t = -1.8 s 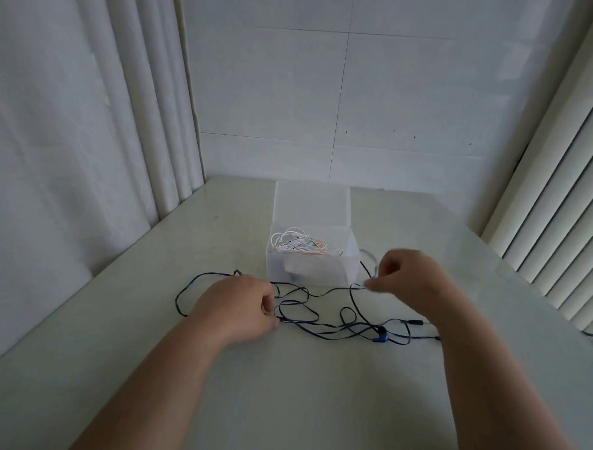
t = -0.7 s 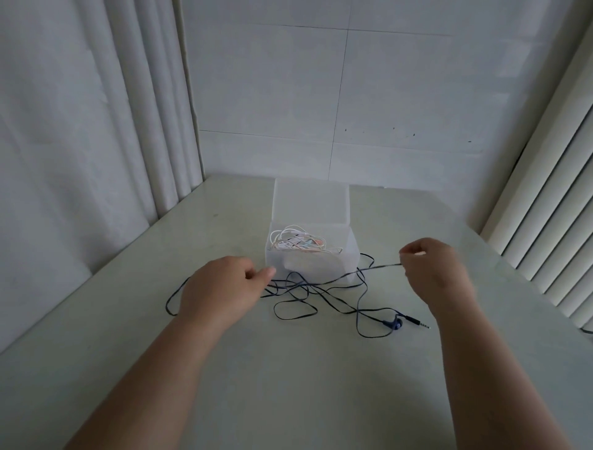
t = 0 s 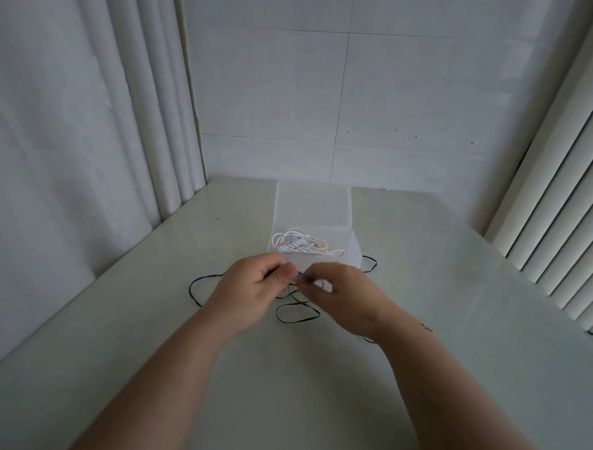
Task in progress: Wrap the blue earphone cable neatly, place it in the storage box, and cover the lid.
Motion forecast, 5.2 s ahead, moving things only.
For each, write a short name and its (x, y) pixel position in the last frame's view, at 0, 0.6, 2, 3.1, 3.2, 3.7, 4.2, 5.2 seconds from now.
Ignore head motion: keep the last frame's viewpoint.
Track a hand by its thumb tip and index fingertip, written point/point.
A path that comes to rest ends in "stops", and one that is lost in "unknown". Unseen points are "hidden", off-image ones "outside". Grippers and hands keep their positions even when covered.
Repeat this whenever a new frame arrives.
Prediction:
blue earphones with cable: (298, 292) (312, 282) (311, 289) (311, 289) (311, 288) (317, 284) (320, 280) (313, 232)
left hand: (299, 263)/(284, 284) (248, 236)/(234, 269) (251, 241)/(232, 267) (249, 246)/(239, 266) (249, 247)/(236, 267) (248, 237)/(226, 270) (220, 231)/(231, 237) (283, 239)/(274, 251)
right hand: (302, 283)/(300, 287) (378, 238)/(369, 257) (382, 247)/(366, 251) (395, 333)/(377, 310) (390, 332)/(381, 316) (425, 247)/(425, 240) (424, 244)/(425, 245) (455, 215)/(429, 224)

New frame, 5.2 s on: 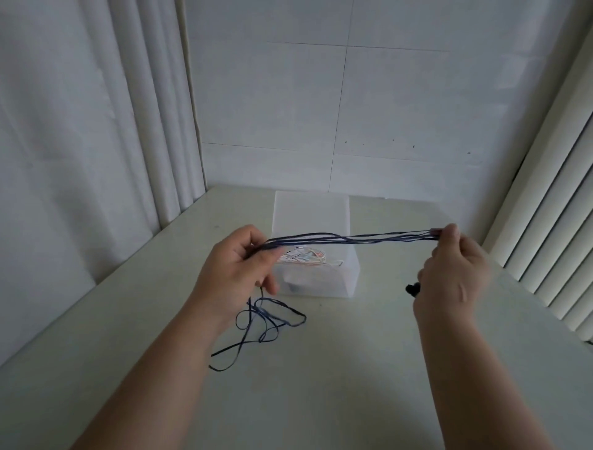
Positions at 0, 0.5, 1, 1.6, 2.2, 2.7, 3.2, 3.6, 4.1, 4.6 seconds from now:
blue earphones with cable: (310, 243) (284, 225) (302, 250) (291, 271) (276, 271) (290, 271) (280, 275) (280, 278) (285, 269) (294, 260)
left hand: (281, 250)/(271, 263) (261, 233)/(273, 203) (291, 226)/(308, 207) (287, 205)/(288, 171) (256, 195)/(253, 163) (282, 197)/(278, 163) (251, 195)/(244, 168) (245, 200)/(239, 174) (234, 208)/(232, 193) (228, 214)/(233, 201)
right hand: (452, 227)/(426, 236) (395, 240)/(383, 258) (361, 290)/(372, 309) (304, 339)/(281, 295) (302, 331)/(278, 313) (275, 352)/(267, 296) (308, 330)/(279, 325) (313, 324)/(288, 324) (319, 297)/(321, 298) (348, 270)/(364, 302)

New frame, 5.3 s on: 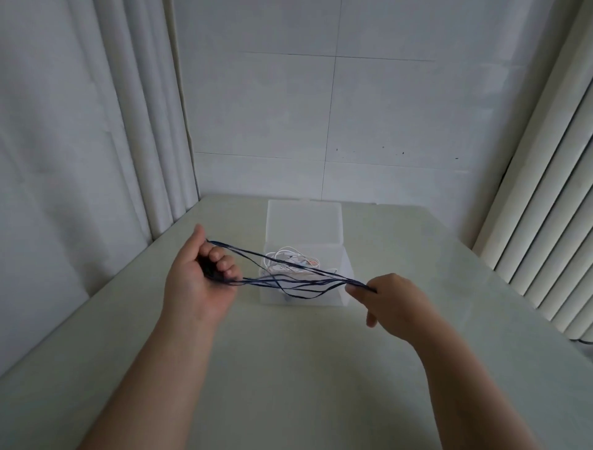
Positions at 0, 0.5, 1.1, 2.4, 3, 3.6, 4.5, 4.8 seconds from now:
blue earphones with cable: (289, 276) (287, 275) (289, 265) (294, 277) (280, 282) (307, 320) stops
left hand: (204, 224)/(206, 250) (197, 227)/(207, 241) (211, 225)/(221, 226) (219, 252)/(217, 262) (208, 230)/(211, 228) (270, 237)/(275, 266) (288, 242)/(301, 313) (296, 249)/(286, 302)
right hand: (348, 280)/(370, 312) (352, 257)/(363, 291) (365, 260)/(358, 280) (372, 254)/(361, 264) (344, 271)/(337, 291) (353, 254)/(351, 286) (321, 283)/(315, 286) (323, 285)/(313, 279)

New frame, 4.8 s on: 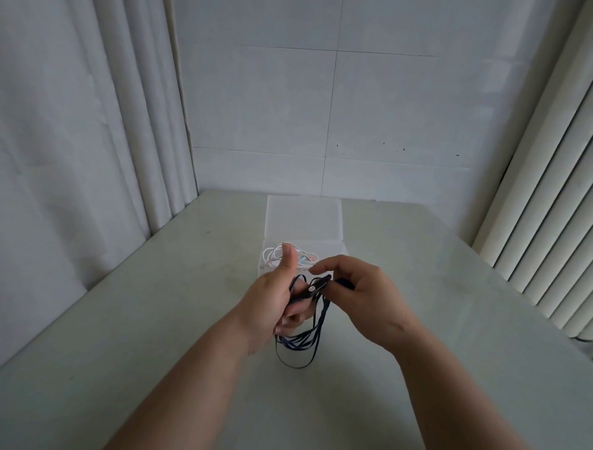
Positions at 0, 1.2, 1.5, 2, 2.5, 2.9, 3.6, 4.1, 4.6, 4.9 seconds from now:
blue earphones with cable: (308, 315) (321, 278) (324, 276) (313, 238) (301, 254) (301, 257) (306, 259) (302, 298) stops
translucent plastic storage box with hinged lid: (304, 249) (304, 249) (304, 249) (304, 249) (304, 249) (304, 249) (304, 249) (303, 252) (302, 288) (304, 290)
left hand: (296, 243)/(285, 297) (286, 261)/(295, 258) (287, 278)/(307, 263) (274, 241)/(285, 230) (276, 250)/(299, 247) (283, 240)/(289, 224) (265, 251)/(281, 255) (270, 226)/(266, 224) (259, 244)/(277, 263) (248, 244)/(269, 254)
right hand: (323, 280)/(313, 274) (352, 248)/(372, 276) (359, 275)/(369, 275) (344, 229)/(359, 237) (308, 251)/(314, 249) (327, 245)/(313, 228) (331, 243)/(324, 241) (333, 238)/(337, 226) (339, 261)/(345, 248) (363, 250)/(340, 257)

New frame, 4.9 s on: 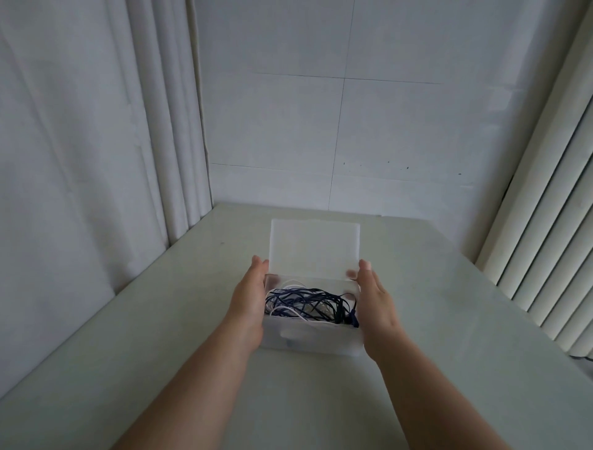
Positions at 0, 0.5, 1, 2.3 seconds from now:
translucent plastic storage box with hinged lid: (312, 297) (311, 314) (312, 317) (318, 317)
left hand: (261, 255)/(281, 264) (257, 253)/(278, 266) (279, 291)/(275, 263) (280, 297)/(297, 278)
right hand: (366, 262)/(345, 269) (355, 270)/(343, 275) (357, 291)/(353, 273) (355, 298)/(345, 281)

